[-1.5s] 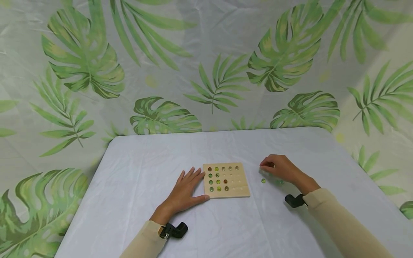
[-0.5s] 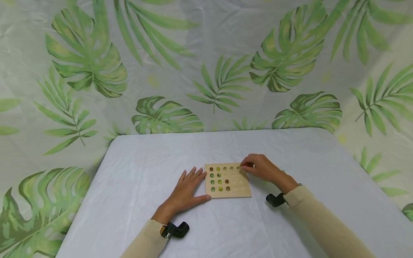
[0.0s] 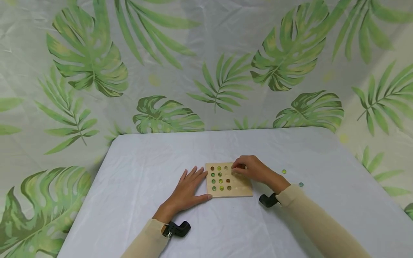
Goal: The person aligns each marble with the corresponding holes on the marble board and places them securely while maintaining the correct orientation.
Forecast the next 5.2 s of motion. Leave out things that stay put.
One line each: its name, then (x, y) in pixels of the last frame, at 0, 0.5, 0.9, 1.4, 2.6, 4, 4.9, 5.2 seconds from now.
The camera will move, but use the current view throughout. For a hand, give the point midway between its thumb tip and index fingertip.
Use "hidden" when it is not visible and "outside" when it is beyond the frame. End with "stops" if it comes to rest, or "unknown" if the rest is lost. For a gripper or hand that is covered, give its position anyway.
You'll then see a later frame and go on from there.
right hand: (235, 170) (229, 173) (229, 173) (228, 173) (237, 171) (269, 168) (275, 173) (276, 174)

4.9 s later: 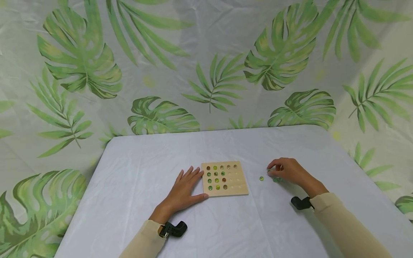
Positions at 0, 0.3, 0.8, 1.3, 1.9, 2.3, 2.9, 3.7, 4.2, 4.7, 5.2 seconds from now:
green glass marble: (269, 171) (269, 171) (269, 171) (267, 170) (259, 169) (252, 169) (242, 171) (234, 172) (230, 173) stops
right hand: (270, 171) (271, 172) (271, 172) (269, 170) (261, 169) (254, 169) (244, 170) (236, 172) (232, 173) stops

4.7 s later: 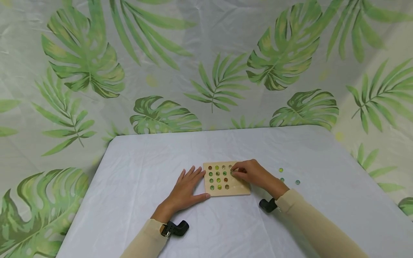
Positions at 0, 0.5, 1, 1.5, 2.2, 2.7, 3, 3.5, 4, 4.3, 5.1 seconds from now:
green glass marble: (277, 180) (277, 180) (277, 180) (277, 180) (277, 180) (277, 180) (277, 180) (277, 179) (276, 179) (276, 179) (267, 173)
right hand: (234, 173) (234, 173) (234, 172) (242, 169) (262, 169) (274, 172) (278, 174) (280, 178) (279, 180) (278, 180) (270, 173)

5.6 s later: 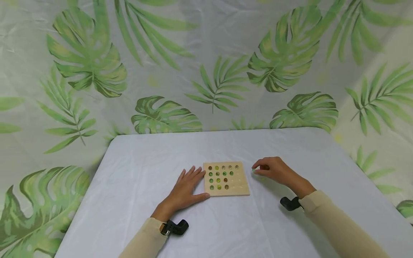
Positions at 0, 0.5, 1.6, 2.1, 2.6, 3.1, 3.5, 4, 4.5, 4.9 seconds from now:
green glass marble: (254, 170) (244, 171) (239, 172) stops
right hand: (256, 171) (246, 170) (240, 172) (240, 173) (241, 172) (244, 172) (251, 173) (258, 175) (263, 177) (265, 179)

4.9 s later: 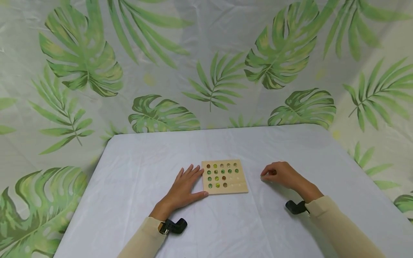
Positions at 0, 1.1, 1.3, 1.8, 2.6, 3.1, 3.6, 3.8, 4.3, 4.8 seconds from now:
yellow-green glass marble: (262, 177) (260, 176) (257, 175) (248, 174) (234, 177) stops
right hand: (264, 176) (262, 176) (259, 174) (250, 173) (236, 176) (233, 177) (232, 178) (232, 178) (236, 176) (245, 174)

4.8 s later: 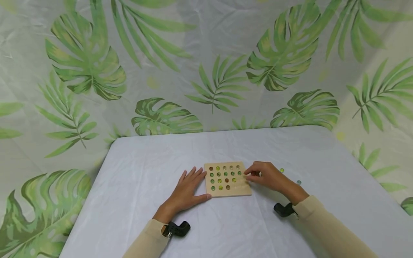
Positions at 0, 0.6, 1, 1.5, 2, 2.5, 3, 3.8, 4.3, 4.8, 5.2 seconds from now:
blue-green glass marble: (283, 180) (283, 180) (283, 180) (283, 180) (283, 180) (283, 180) (284, 180) (277, 179) (266, 181) (258, 181) (250, 183)
right hand: (248, 176) (260, 175) (266, 174) (274, 175) (281, 176) (285, 178) (286, 180) (280, 179) (269, 180) (260, 182) (253, 183)

